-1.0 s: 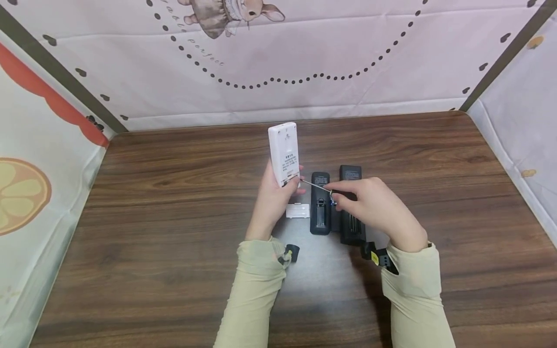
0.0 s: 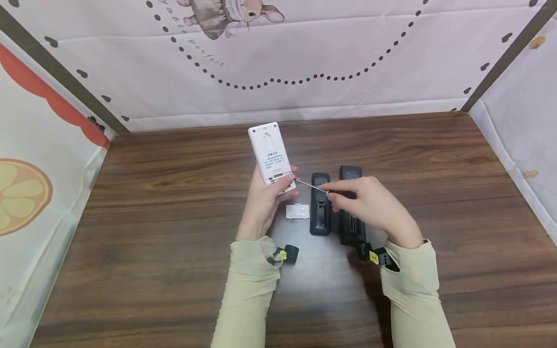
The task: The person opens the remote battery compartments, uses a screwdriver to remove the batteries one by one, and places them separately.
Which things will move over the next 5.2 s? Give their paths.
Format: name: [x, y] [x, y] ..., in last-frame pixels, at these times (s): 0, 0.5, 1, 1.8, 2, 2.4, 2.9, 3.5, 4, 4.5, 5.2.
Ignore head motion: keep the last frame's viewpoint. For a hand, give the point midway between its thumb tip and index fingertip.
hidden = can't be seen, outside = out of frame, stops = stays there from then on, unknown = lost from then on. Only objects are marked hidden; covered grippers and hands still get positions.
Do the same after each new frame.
white remote control: [272, 158] [268, 158] [268, 158] [266, 158] [266, 158] [264, 158] [257, 161] stops
black-handled screwdriver: [331, 193] [331, 192] [330, 188] [310, 201] [310, 201] [305, 208] [295, 210] [292, 210] [292, 210] [292, 208] [298, 206]
left hand: [273, 165] [271, 165] [271, 163] [255, 156] [254, 156] [252, 157] [248, 159] [243, 159] [243, 159] [244, 158] [247, 158]
right hand: [313, 192] [314, 191] [313, 187] [294, 200] [293, 201] [289, 208] [285, 215] [281, 210] [281, 209] [280, 209] [283, 203]

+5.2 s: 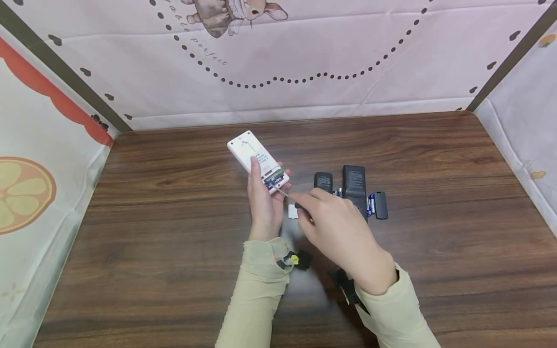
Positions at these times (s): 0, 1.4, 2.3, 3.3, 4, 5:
white remote control: [259, 162] [296, 161] [313, 166] [313, 167] [317, 170] [299, 155]
black-handled screwdriver: [300, 206] [352, 175] [361, 172] [357, 172] [355, 174] [367, 172]
green battery: [275, 175] hidden hidden hidden hidden [309, 181]
blue and silver battery: [274, 182] hidden hidden hidden hidden [303, 195]
left hand: [250, 158] [284, 169] [296, 168] [295, 170] [297, 171] [290, 157]
right hand: [285, 203] [337, 172] [346, 169] [342, 170] [340, 171] [351, 170]

